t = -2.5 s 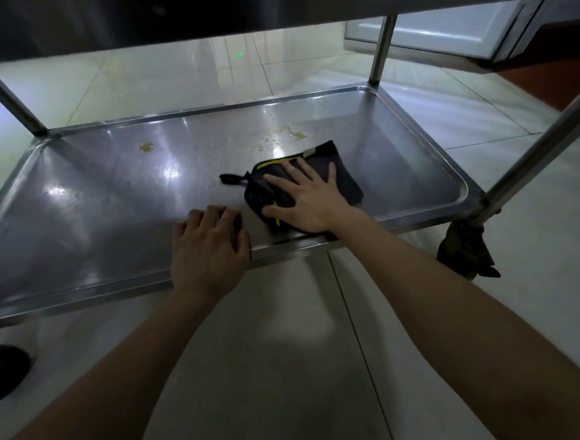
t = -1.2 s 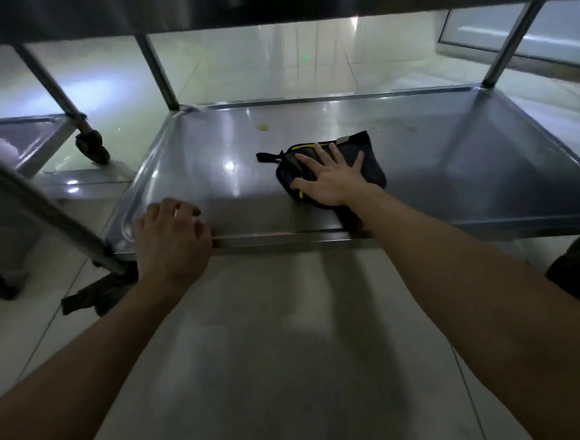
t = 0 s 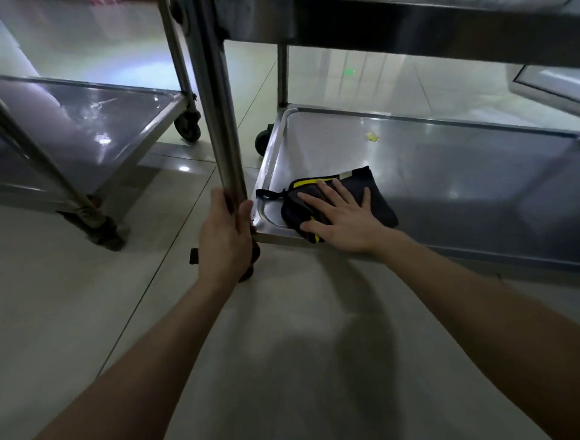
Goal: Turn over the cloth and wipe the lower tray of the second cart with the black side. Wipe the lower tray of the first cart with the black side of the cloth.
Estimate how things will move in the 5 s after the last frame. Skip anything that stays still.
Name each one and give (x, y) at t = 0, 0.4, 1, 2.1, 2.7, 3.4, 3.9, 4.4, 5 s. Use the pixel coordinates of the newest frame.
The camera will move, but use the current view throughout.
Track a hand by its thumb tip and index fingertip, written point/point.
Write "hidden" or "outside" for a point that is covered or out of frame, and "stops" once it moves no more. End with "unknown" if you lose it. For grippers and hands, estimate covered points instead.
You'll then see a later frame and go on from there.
black and yellow cleaning cloth: (335, 205) (305, 167) (332, 219) (311, 272) hidden hidden hidden hidden outside
left hand: (246, 201)/(238, 203) (244, 194)/(235, 190) (249, 201)/(231, 190) (270, 223)/(283, 197) unknown
right hand: (303, 221)/(302, 192) (263, 173)/(274, 151) (348, 245)/(316, 219) (320, 218)/(302, 223) unknown

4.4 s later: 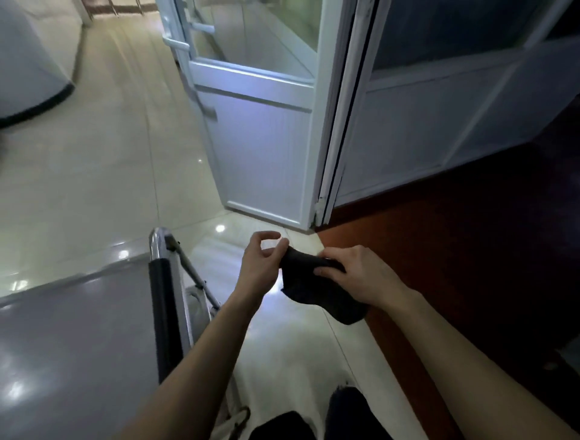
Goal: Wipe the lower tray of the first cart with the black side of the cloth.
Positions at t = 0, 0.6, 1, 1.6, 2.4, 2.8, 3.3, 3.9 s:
black and yellow cleaning cloth: (319, 285) (206, 176) (117, 151) (0, 212) (27, 230) (94, 239) (159, 283) (181, 332)
left hand: (285, 239)/(282, 237) (192, 181)/(180, 174) (92, 153)/(93, 152) outside outside (105, 233)/(118, 246) (168, 278)/(172, 291) (195, 303)/(201, 305)
right hand: (316, 268)/(315, 262) (193, 170)/(191, 173) (139, 152)/(130, 146) (3, 206)/outside outside/(34, 258) (71, 253)/(72, 260) (143, 287)/(144, 296) (174, 325)/(170, 336)

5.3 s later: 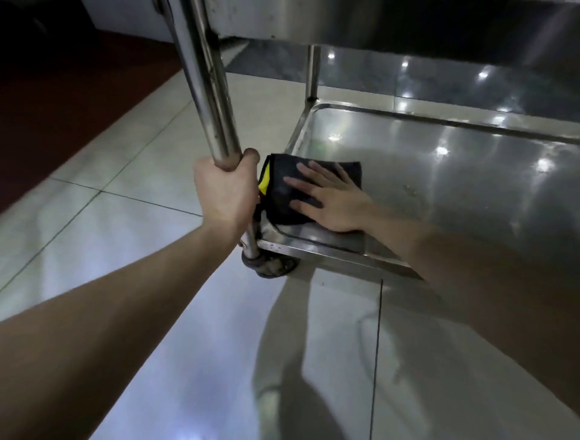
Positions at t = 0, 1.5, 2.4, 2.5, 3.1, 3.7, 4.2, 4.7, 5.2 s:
black and yellow cleaning cloth: (308, 189) (418, 165) (452, 198) (447, 198) (541, 191) (450, 227) (533, 254) (561, 252) outside
left hand: (250, 159)/(239, 182) (256, 161)/(253, 173) (365, 276)/(342, 256) (395, 270)/(367, 211) (431, 274)/(377, 200) (418, 273)/(372, 204) (511, 295)/(454, 203) (538, 304)/(487, 193) (543, 304)/(478, 208)
right hand: (294, 200)/(288, 176) (391, 165)/(400, 148) (422, 195)/(437, 177) (416, 196)/(428, 178) (507, 187)/(524, 173) (435, 244)/(429, 214) (498, 254)/(505, 222) (540, 261)/(526, 224) outside

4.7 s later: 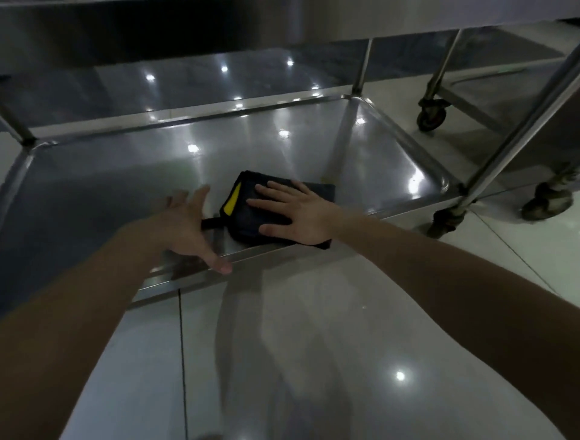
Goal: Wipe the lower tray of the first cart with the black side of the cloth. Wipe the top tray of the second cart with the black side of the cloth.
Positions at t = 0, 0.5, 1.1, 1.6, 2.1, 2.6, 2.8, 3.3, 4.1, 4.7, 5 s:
black and yellow cleaning cloth: (277, 210) (325, 150) (317, 154) (334, 202) (391, 158) (321, 160) (359, 189) (373, 189) (242, 230) (123, 311) outside
left hand: (238, 275)/(207, 186) (241, 272)/(214, 200) (245, 270)/(217, 196) (311, 261)/(271, 202) (307, 261)/(269, 203) (310, 255)/(270, 202) (312, 253)/(268, 194) (312, 247)/(266, 187) (190, 279)/(169, 249) outside outside
right hand: (262, 226)/(251, 197) (295, 148)/(309, 133) (291, 156)/(297, 138) (310, 213)/(304, 188) (367, 160)/(369, 143) (298, 167)/(296, 148) (342, 200)/(333, 176) (346, 195)/(349, 172) (226, 284)/(207, 228) (71, 309)/(57, 339) outside

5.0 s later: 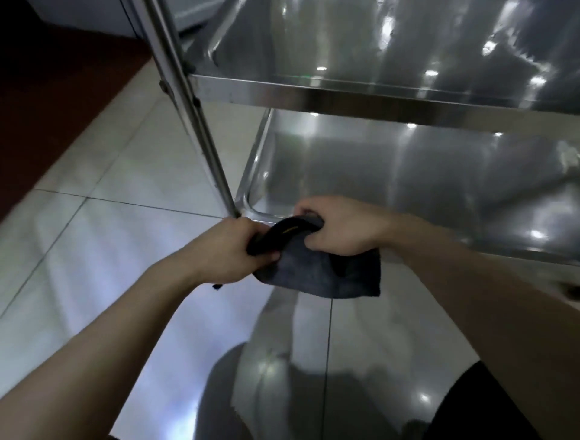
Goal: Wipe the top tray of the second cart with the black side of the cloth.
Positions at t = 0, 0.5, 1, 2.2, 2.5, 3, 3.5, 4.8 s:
black and yellow cleaning cloth: (317, 261) (402, 194) hidden hidden hidden hidden hidden outside
left hand: (277, 254)/(268, 256) (347, 205)/(302, 193) unknown
right hand: (308, 241)/(299, 233) (516, 215)/(495, 169) unknown

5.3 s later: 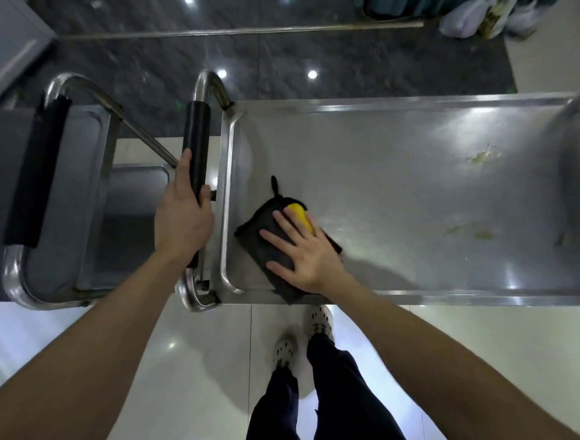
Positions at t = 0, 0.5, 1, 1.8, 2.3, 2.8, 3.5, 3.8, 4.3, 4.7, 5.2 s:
black and yellow cleaning cloth: (285, 247) (308, 124) (251, 203) (392, 241) (317, 129) (250, 260) (278, 204) (296, 234) (348, 180) (340, 259) (401, 263)
left hand: (207, 186)/(186, 149) (205, 184)/(184, 149) (204, 182)/(183, 149) (206, 183)/(185, 149) (204, 185)/(181, 150) (204, 183)/(183, 149) (203, 182)/(182, 148) (205, 183)/(184, 147) (203, 183)/(183, 149) (221, 192)/(186, 150) (375, 191)/(369, 172)
right hand: (271, 259)/(267, 228) (283, 123)/(295, 101) (224, 207)/(234, 180) (371, 235)/(391, 211) (294, 131)/(303, 110) (241, 283)/(222, 259) (261, 218)/(259, 190) (296, 251)/(275, 228) (322, 190)/(336, 159) (326, 282)/(324, 243) (387, 287)/(387, 248)

